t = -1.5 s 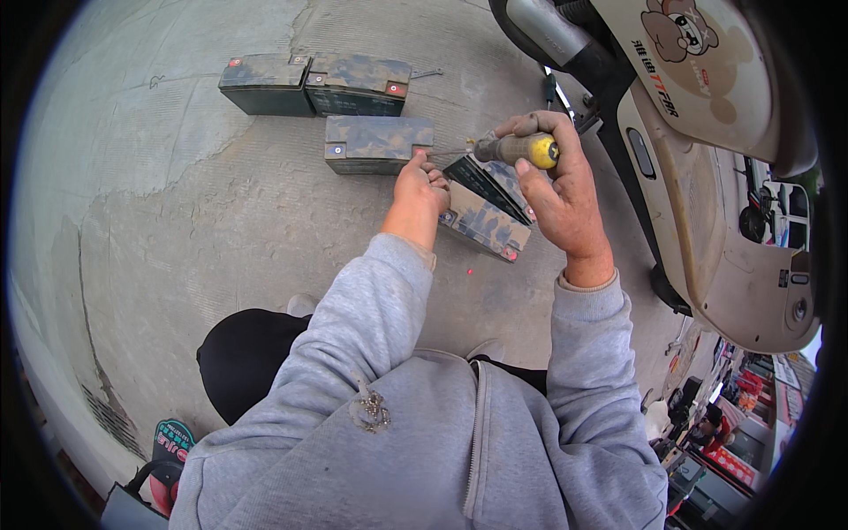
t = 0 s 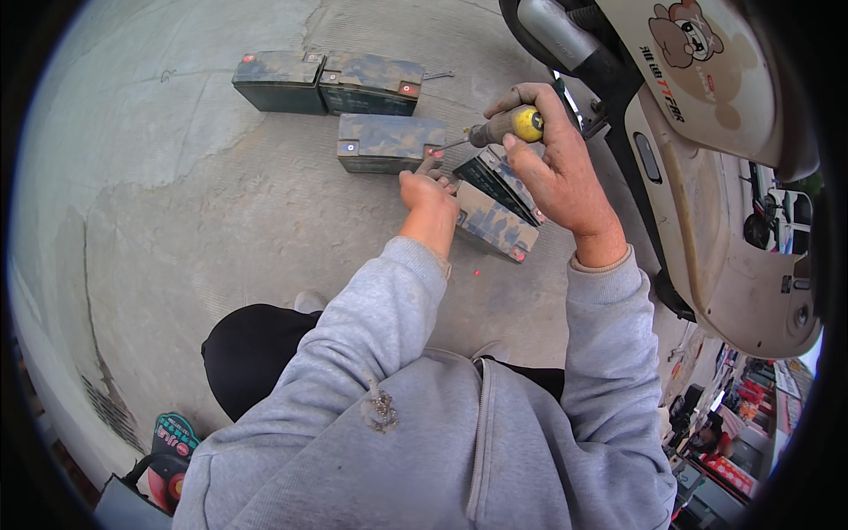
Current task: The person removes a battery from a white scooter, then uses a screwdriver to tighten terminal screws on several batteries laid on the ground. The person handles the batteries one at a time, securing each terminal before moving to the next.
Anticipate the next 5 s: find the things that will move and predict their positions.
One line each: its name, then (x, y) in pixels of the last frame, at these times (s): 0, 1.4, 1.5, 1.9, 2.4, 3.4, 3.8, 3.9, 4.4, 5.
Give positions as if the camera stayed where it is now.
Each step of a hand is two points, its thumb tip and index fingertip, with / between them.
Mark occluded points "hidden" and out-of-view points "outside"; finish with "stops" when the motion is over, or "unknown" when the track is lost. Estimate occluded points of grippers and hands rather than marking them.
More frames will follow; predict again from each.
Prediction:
yellow and grey screwdriver: (493, 131) (467, 117) (463, 116) (463, 111) (463, 113) (471, 116) (467, 114) (468, 118) stops
right hand: (510, 141)/(507, 105) (451, 115)/(478, 93) (453, 113)/(484, 94) (460, 101)/(485, 72) (451, 105)/(477, 75) (461, 113)/(490, 88) (465, 110)/(488, 84) (460, 113)/(483, 84) (474, 122)/(499, 89) (462, 118)/(485, 92)

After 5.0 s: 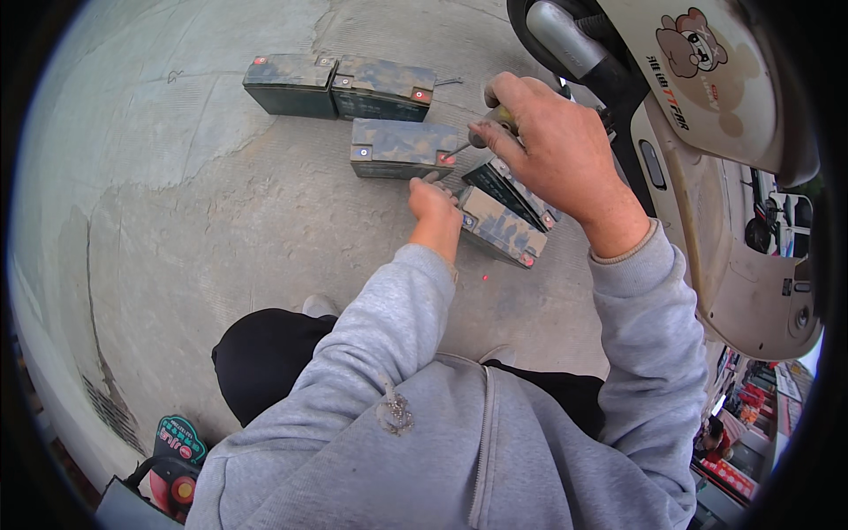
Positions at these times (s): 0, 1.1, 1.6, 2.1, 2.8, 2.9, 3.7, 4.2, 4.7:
yellow and grey screwdriver: (486, 130) (490, 127) (487, 126) (491, 128) (481, 112) (484, 108) (439, 89) (385, 108) (373, 109)
small metal terminal screw: hidden hidden hidden hidden (340, 137) (344, 134) (370, 158) (375, 157) (347, 149)
handful of small metal screws: hidden hidden hidden (377, 7) (337, 152) (342, 148) hidden hidden hidden
left hand: (414, 179)/(435, 171) (412, 180)/(432, 172) (408, 176)/(426, 171) outside (334, 128)/(357, 125) (338, 127)/(358, 124) (369, 164)/(367, 155) (377, 163)/(372, 157) (377, 163)/(374, 155)
right hand: (481, 126)/(503, 101) (494, 126)/(522, 100) (479, 122)/(522, 102) (487, 125)/(529, 108) (493, 111)/(516, 85) (498, 102)/(521, 77) (473, 56)/(496, 29) (399, 87)/(419, 59) (407, 109)/(394, 65)

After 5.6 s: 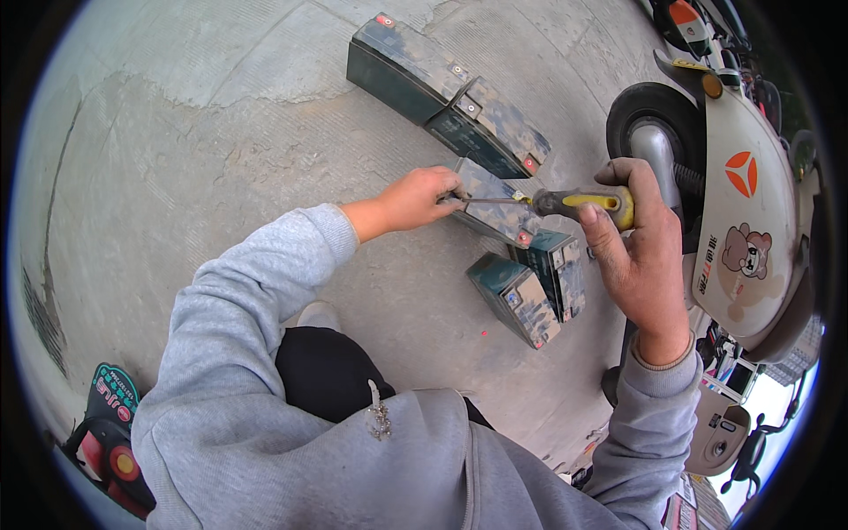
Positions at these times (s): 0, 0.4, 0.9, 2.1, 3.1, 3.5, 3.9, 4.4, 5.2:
small metal terminal screw: (462, 200) (462, 199) (461, 199) (485, 204) (478, 227) (468, 215) (471, 213) (484, 210) (487, 202)
left hand: (460, 209)/(457, 197) (459, 207)/(457, 197) (457, 206)/(458, 197) (383, 164)/(387, 154) (410, 165)/(416, 159) (416, 160)/(417, 165) (416, 163)/(418, 169) (414, 162)/(413, 171) (409, 164)/(409, 169)
right hand: (587, 212)/(601, 181) (573, 216)/(599, 179) (570, 213)/(588, 187) (555, 216)/(585, 187) (531, 229)/(570, 186) (535, 215)/(567, 187) (548, 219)/(569, 186) (570, 224)/(576, 172) (545, 202)/(582, 180)

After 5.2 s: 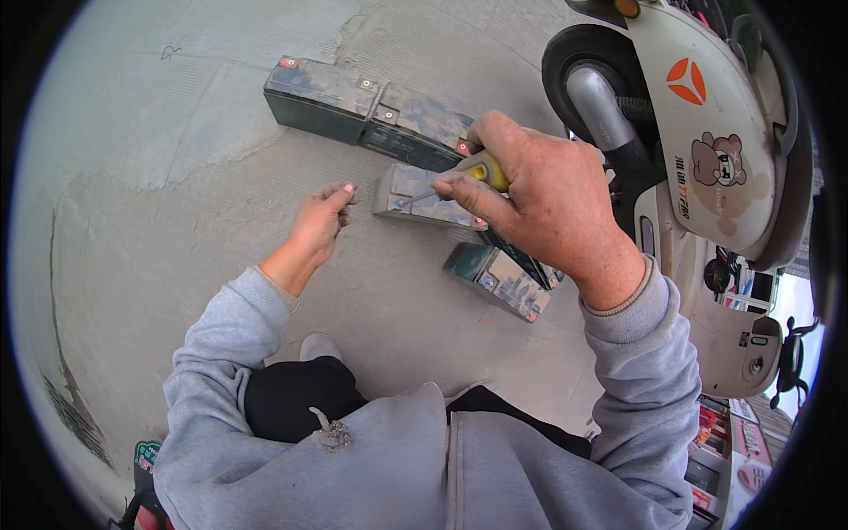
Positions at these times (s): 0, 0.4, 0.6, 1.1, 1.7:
right hand: (456, 185)/(488, 151) (445, 190)/(484, 152) (439, 201)/(464, 159) (455, 192)/(476, 138) (476, 178)/(497, 146)

